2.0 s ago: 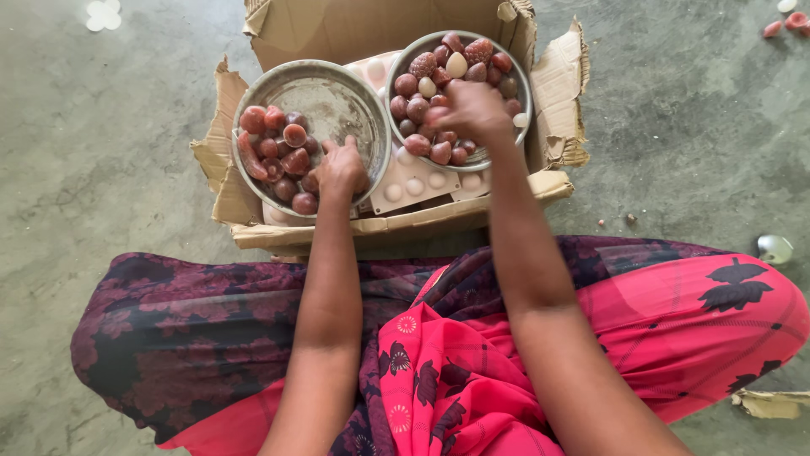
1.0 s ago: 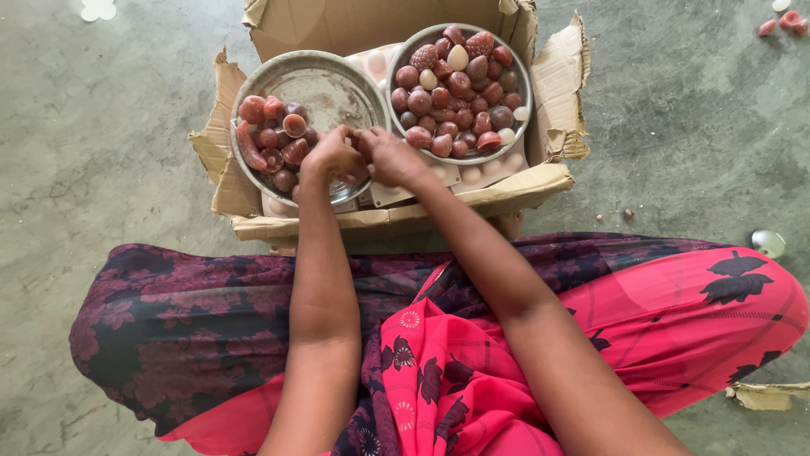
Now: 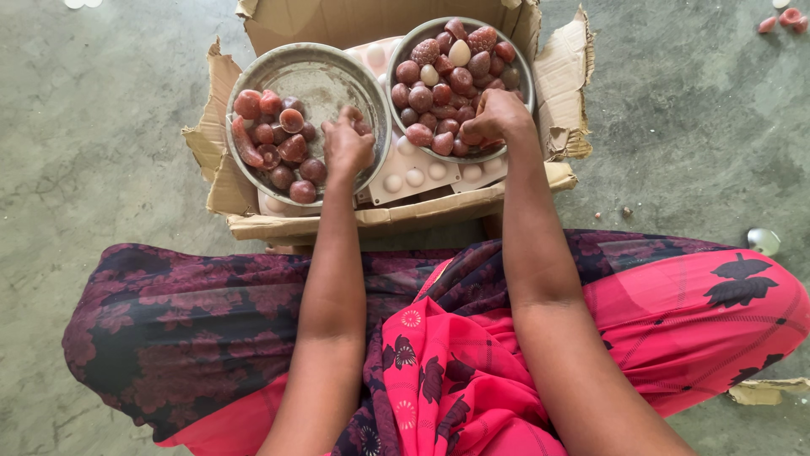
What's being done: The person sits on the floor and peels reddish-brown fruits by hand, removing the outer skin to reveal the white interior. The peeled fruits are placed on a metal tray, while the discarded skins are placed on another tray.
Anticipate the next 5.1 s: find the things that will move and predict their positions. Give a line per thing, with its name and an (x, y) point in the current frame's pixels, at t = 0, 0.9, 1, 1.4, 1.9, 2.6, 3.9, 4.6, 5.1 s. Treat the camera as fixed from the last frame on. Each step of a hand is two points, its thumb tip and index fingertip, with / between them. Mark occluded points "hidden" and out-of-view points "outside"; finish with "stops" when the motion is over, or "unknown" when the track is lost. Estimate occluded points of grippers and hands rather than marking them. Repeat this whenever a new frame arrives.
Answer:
pinkish-brown fruit: (362, 127) (406, 131) (409, 132) (404, 129) (402, 121) hidden hidden hidden hidden
left hand: (369, 143)/(361, 119) (411, 95)/(411, 85) (415, 93)/(421, 93) (410, 91)/(406, 97) (398, 88)/(400, 94) (408, 98)/(409, 86) stops
right hand: (469, 134)/(483, 131) (494, 135)/(497, 128) (474, 122)/(481, 107) (430, 113)/(433, 97) (432, 120)/(439, 114) (456, 98)/(466, 88) (470, 138)/(479, 121) (497, 132)/(506, 115) (481, 123)/(496, 118)

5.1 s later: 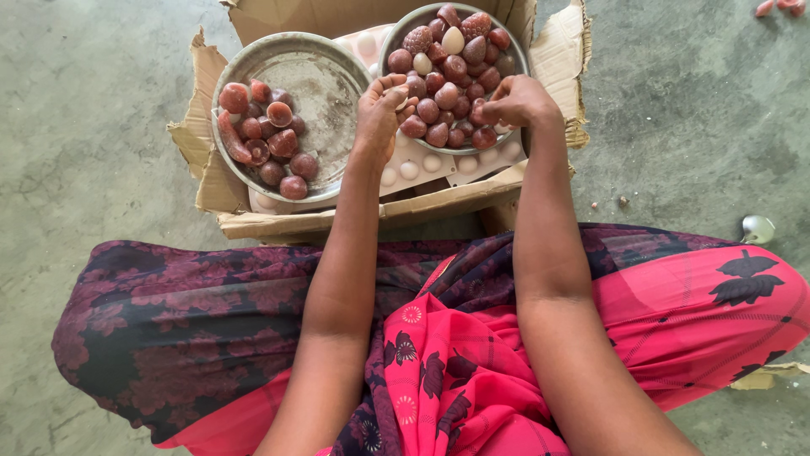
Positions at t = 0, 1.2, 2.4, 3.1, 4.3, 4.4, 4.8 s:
dark brown round fruit: (281, 98) (281, 98) (320, 92) (312, 93) stops
left hand: (403, 86)/(404, 79) (433, 89)/(426, 88) (358, 112)/(358, 92) (357, 140)/(341, 140) (341, 170)/(340, 153) stops
right hand: (478, 114)/(493, 108) (480, 114)/(480, 97) (445, 101)/(455, 84) (485, 81)/(495, 61) (460, 99)/(460, 88) (474, 77)/(474, 61) (468, 84)/(477, 66)

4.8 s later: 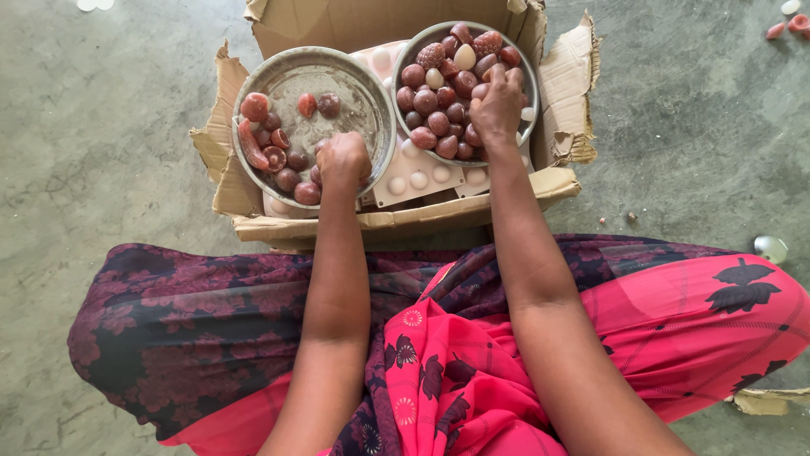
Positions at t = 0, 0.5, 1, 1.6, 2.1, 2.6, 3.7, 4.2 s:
left hand: (358, 176)/(357, 163) (397, 113)/(398, 125) (379, 93)/(371, 82) (353, 150)/(338, 142) (402, 99)/(390, 99) (390, 88)/(387, 98) (341, 114)/(337, 103) (337, 124)/(338, 100)
right hand: (481, 97)/(489, 80) (457, 77)/(461, 63) (468, 52)/(463, 38) (502, 88)/(508, 83) (439, 96)/(431, 65) (483, 89)/(484, 61) (499, 94)/(501, 79) (493, 92)/(500, 80)

